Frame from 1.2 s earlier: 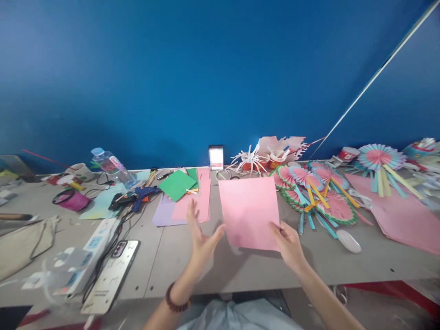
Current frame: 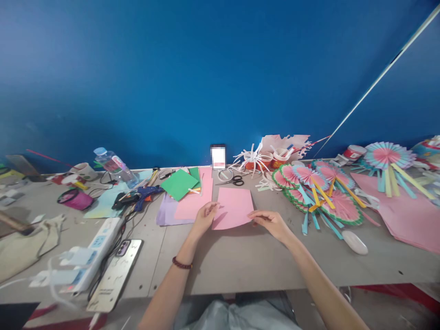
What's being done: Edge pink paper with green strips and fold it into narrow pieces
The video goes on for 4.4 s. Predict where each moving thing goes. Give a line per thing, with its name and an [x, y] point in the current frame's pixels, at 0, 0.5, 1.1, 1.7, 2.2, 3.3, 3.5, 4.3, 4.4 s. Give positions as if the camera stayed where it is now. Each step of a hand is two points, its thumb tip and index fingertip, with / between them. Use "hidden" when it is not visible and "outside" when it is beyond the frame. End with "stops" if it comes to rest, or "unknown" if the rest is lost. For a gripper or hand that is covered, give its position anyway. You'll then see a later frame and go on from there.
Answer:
pink paper sheet with green edges: [233, 208] [233, 204] [232, 205] [232, 208] [242, 227] [235, 238] stops
thin white tape roll: [226, 175] [226, 175] [226, 175] [226, 175] [226, 175] [226, 175] [225, 174] [232, 183] [238, 187]
left hand: [220, 206]/[221, 205] [238, 224]/[240, 217] [239, 227]/[246, 222] [240, 225]/[243, 220] [247, 220]/[247, 222] [236, 214]/[239, 206] [238, 215]/[238, 202] [236, 214]/[239, 206] [233, 212]/[236, 204]
right hand: [254, 219]/[249, 219] [248, 216]/[246, 221] [249, 215]/[246, 219] [246, 221]/[246, 222] [254, 217]/[252, 215] [236, 188]/[231, 186] [230, 181]/[225, 181] [239, 188]/[238, 188] [242, 195]/[241, 194]

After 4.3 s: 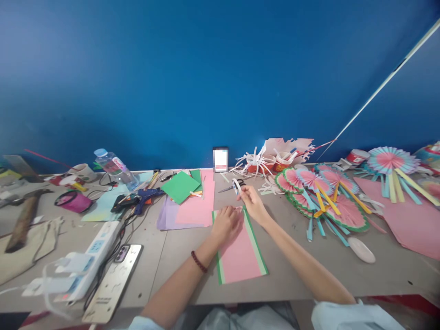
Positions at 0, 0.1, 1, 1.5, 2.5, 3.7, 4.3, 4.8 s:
thin white tape roll: [236, 187] [243, 192] [242, 199] [241, 201] [235, 205] [265, 196] stops
right hand: [242, 192]/[241, 191] [246, 199]/[245, 198] [243, 212]/[236, 205] [241, 211]/[237, 206] [239, 212]/[236, 212] [243, 209]/[242, 212] [248, 208]/[246, 199] [247, 208]/[245, 199]

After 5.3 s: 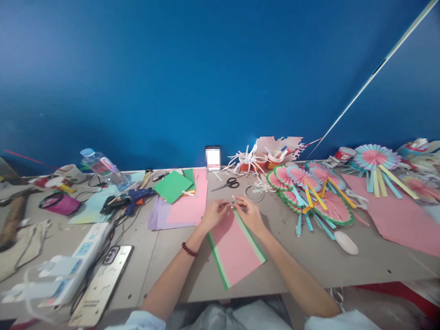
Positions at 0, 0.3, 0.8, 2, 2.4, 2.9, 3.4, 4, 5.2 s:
pink paper sheet with green edges: [234, 246] [234, 243] [231, 192] [235, 193] stops
left hand: [231, 205]/[232, 206] [227, 203]/[226, 208] [216, 198]/[210, 185] [229, 210]/[229, 211] [228, 210]/[228, 213] [227, 209]/[225, 204] [228, 210]/[228, 206] [228, 212]/[229, 208] [224, 211]/[224, 209]
right hand: [236, 206]/[234, 199] [239, 205]/[236, 198] [250, 197]/[250, 198] [230, 210]/[230, 211] [230, 210]/[231, 208] [233, 208]/[233, 210] [229, 211]/[230, 213] stops

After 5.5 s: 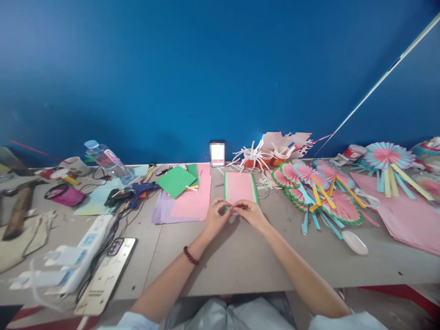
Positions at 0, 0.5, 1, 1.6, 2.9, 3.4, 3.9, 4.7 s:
right hand: [233, 209]/[233, 208] [234, 210]/[236, 200] [235, 209]/[236, 199] [234, 209]/[235, 200] [236, 207]/[236, 208] stops

